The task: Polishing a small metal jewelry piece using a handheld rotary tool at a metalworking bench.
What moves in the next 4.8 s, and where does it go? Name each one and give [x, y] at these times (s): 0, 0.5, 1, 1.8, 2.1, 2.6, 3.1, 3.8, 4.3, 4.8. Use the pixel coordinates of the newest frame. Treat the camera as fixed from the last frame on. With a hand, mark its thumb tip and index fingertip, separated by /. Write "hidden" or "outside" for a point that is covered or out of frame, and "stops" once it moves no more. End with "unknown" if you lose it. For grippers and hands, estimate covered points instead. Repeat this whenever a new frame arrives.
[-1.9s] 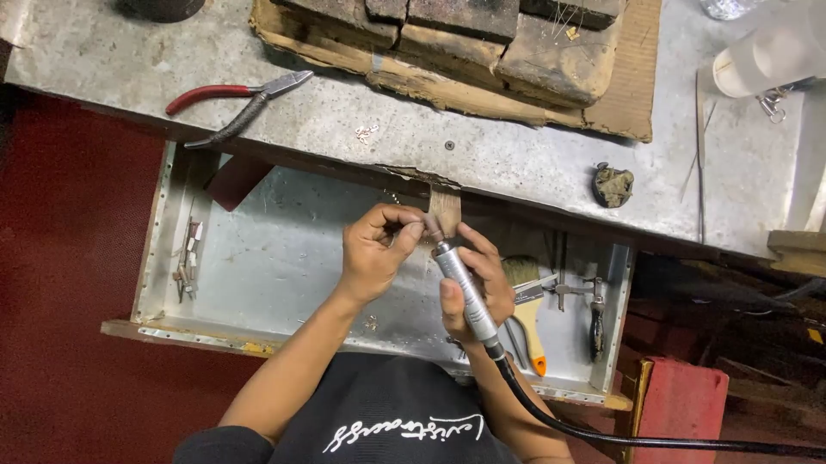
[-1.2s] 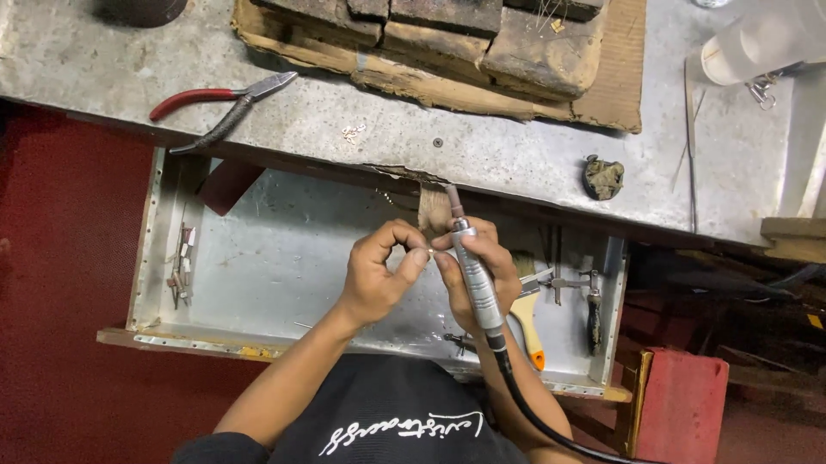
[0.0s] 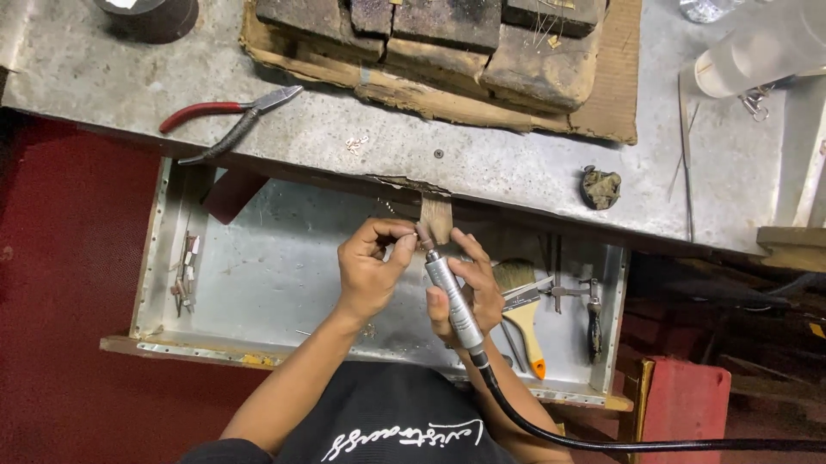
silver rotary tool handpiece: [453, 300] [457, 296] [447, 300] [456, 295] [452, 298] [474, 290] [478, 289] [477, 295] [454, 305] [457, 300]
tiny metal jewelry piece: [417, 232] [419, 232] [415, 232] [417, 232] [417, 231] [435, 254] [437, 258] [421, 239] [415, 232] [416, 231]
left hand: [413, 235]/[409, 233] [414, 234]/[409, 231] [415, 234]/[411, 232] [412, 233]/[410, 231] [412, 234]/[408, 232] [431, 251]/[429, 257] [429, 258]/[432, 250] [417, 238]/[423, 234] [415, 230]/[418, 227] [411, 230]/[411, 227]
right hand: [428, 290]/[448, 264] [431, 282]/[452, 257] [424, 288]/[445, 263] [431, 281]/[451, 257] [428, 284]/[447, 260] [442, 263]/[464, 253] [440, 260]/[464, 253] [451, 301]/[466, 255] [430, 291]/[448, 269] [432, 285]/[451, 264]

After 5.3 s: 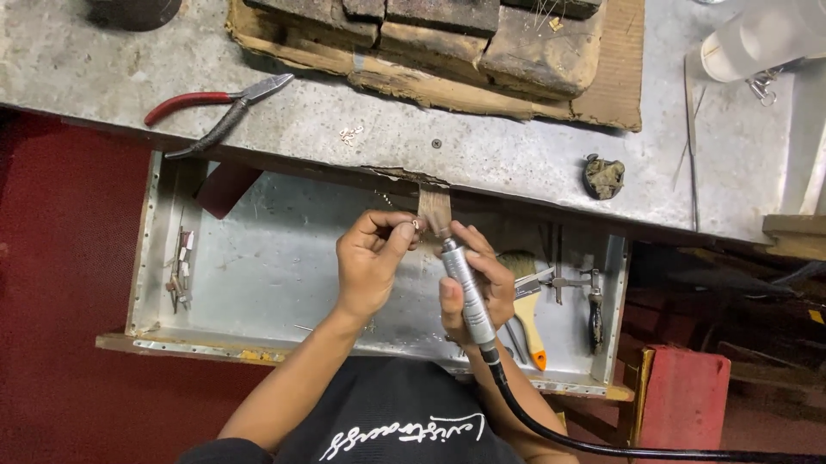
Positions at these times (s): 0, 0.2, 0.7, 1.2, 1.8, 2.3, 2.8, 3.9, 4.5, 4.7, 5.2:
tiny metal jewelry piece: [416, 223] [427, 238] [432, 249] [411, 225] [412, 224] [414, 224] [428, 255] [414, 221] [417, 224] [426, 250] [431, 264]
left hand: [410, 225]/[411, 220] [421, 239]/[420, 234] [426, 252]/[426, 243] [409, 226]/[407, 223] [409, 225]/[408, 223] [406, 225]/[405, 221] [428, 253]/[427, 252] [409, 223]/[411, 217] [410, 225]/[412, 219] [422, 247]/[424, 245] [426, 265]/[425, 258]
right hand: [441, 276]/[464, 255] [442, 255]/[462, 251] [433, 251]/[459, 251] [440, 295]/[453, 255] [426, 285]/[445, 260] [426, 280]/[446, 255] [437, 267]/[458, 251] [436, 284]/[453, 260] [431, 278]/[452, 254] [434, 265]/[455, 251] [440, 267]/[462, 259]

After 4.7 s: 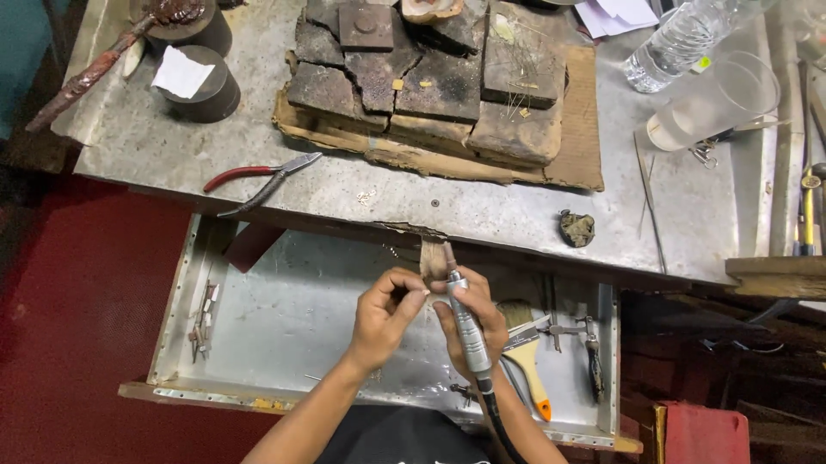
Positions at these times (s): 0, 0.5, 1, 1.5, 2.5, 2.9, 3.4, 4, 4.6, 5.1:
silver rotary tool handpiece: [467, 324] [472, 326] [470, 324] [461, 332] [458, 330] [452, 335] [450, 337] [470, 327] stops
tiny metal jewelry piece: [426, 291] [430, 302] [427, 300] [416, 269] [416, 268] [415, 270] [414, 271] [426, 292] [434, 305] [413, 269]
left hand: [422, 288]/[424, 288] [426, 305]/[425, 298] [424, 300]/[423, 298] [414, 269]/[412, 268] [414, 269]/[411, 267] [415, 270]/[413, 268] [411, 274]/[410, 273] [417, 291]/[419, 288] [431, 309]/[432, 302] [410, 274]/[413, 266]
right hand: [433, 303]/[451, 289] [438, 304]/[456, 294] [433, 305]/[453, 293] [438, 318]/[454, 296] [433, 315]/[449, 295] [427, 323]/[443, 300] [432, 324]/[442, 300] [439, 311]/[449, 291] [440, 305]/[451, 287] [452, 312]/[452, 282]

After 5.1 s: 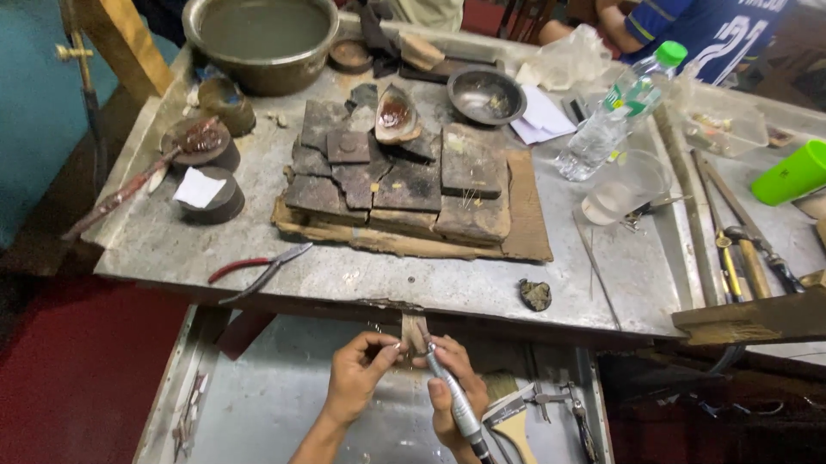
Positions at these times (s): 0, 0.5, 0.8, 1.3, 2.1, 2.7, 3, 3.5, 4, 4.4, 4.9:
silver rotary tool handpiece: [453, 393] [456, 393] [451, 404] [454, 399] [449, 403] [440, 404] [440, 405] [447, 404] [441, 404] stops
tiny metal jewelry piece: [399, 344] [403, 346] [404, 347] [404, 342] [402, 350] [409, 359] [408, 358] [404, 346] [401, 346] [405, 342] [410, 337]
left hand: [396, 350]/[398, 342] [400, 350]/[400, 343] [400, 351]/[403, 344] [402, 343]/[403, 337] [398, 354]/[400, 347] [407, 364]/[411, 354] [409, 363]/[408, 353] [399, 351]/[397, 343] [400, 348]/[397, 340] [406, 347]/[408, 344] [408, 345]/[403, 336]
right hand: [434, 380]/[433, 352] [438, 382]/[442, 350] [433, 391]/[433, 361] [437, 385]/[445, 363] [430, 388]/[437, 368] [422, 392]/[434, 366] [421, 394]/[434, 368] [425, 394]/[439, 370] [419, 393]/[433, 372] [417, 393]/[425, 368] [422, 396]/[435, 369]

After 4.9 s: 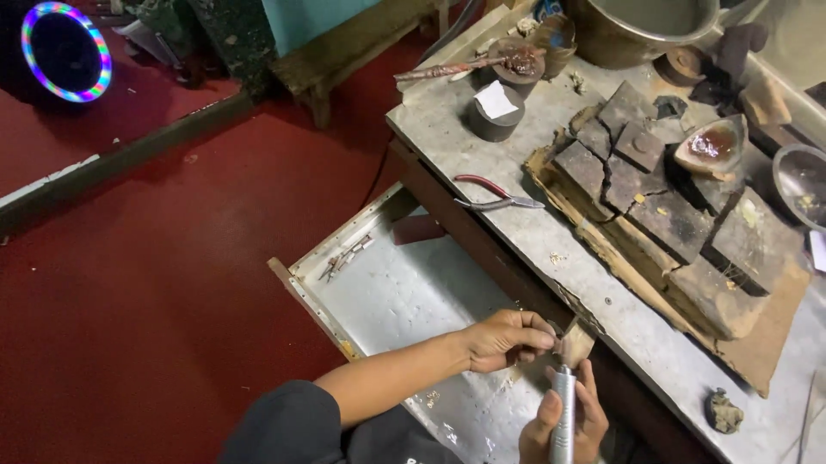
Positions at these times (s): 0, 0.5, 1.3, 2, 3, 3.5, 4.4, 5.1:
silver rotary tool handpiece: [563, 418] [591, 424] [596, 424] [596, 424] [593, 433] [595, 443] [587, 433] [556, 419]
tiny metal jewelry piece: [556, 342] [570, 384] [571, 394] [570, 387] [566, 388] [564, 388] [555, 355] [547, 345]
left hand: [549, 345]/[549, 335] [562, 381]/[567, 376] [559, 398]/[568, 388] [562, 387]/[562, 381] [516, 387]/[511, 378] [566, 385]/[566, 385] [550, 353]/[549, 352] [548, 345]/[543, 343]
right hand: [554, 397]/[578, 387] [577, 395]/[603, 396] [579, 397]/[602, 397] [578, 394]/[605, 394] [582, 420]/[601, 412] [568, 398]/[598, 400] [576, 412]/[587, 388] [539, 391]/[563, 387]

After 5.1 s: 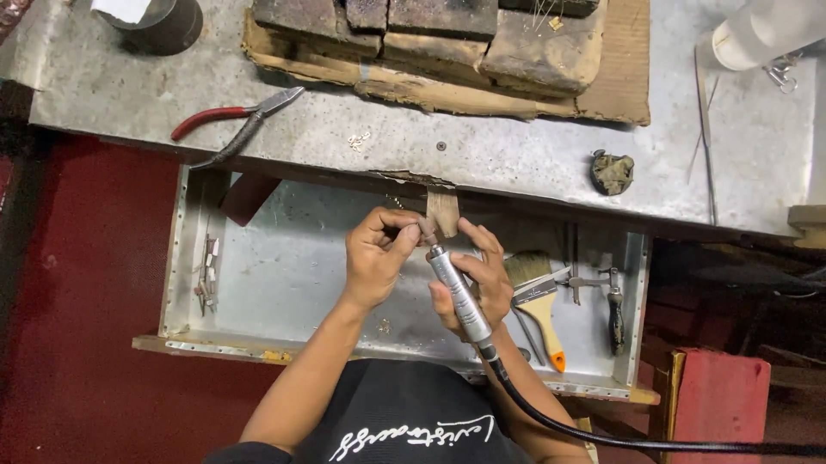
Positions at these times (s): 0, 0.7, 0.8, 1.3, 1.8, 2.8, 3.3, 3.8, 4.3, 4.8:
silver rotary tool handpiece: [460, 295] [466, 301] [469, 299] [477, 300] [490, 293] [485, 293] [471, 303] [462, 303] [469, 298] [489, 294]
tiny metal jewelry piece: [421, 226] [425, 232] [431, 228] [435, 237] [447, 268] [438, 242] [434, 232] [431, 230] [432, 227] [437, 256]
left hand: [420, 225]/[418, 225] [427, 228]/[407, 238] [426, 228]/[406, 240] [429, 240]/[429, 238] [438, 274]/[441, 266] [436, 248]/[433, 245] [432, 233]/[427, 236] [429, 232]/[426, 233] [427, 232]/[427, 232] [433, 260]/[428, 258]
right hand: [430, 283]/[452, 259] [438, 285]/[457, 263] [441, 282]/[459, 263] [456, 290]/[471, 265] [452, 271]/[472, 252] [464, 281]/[465, 248] [449, 287]/[464, 260] [442, 284]/[456, 262] [448, 281]/[463, 259] [455, 277]/[468, 258]

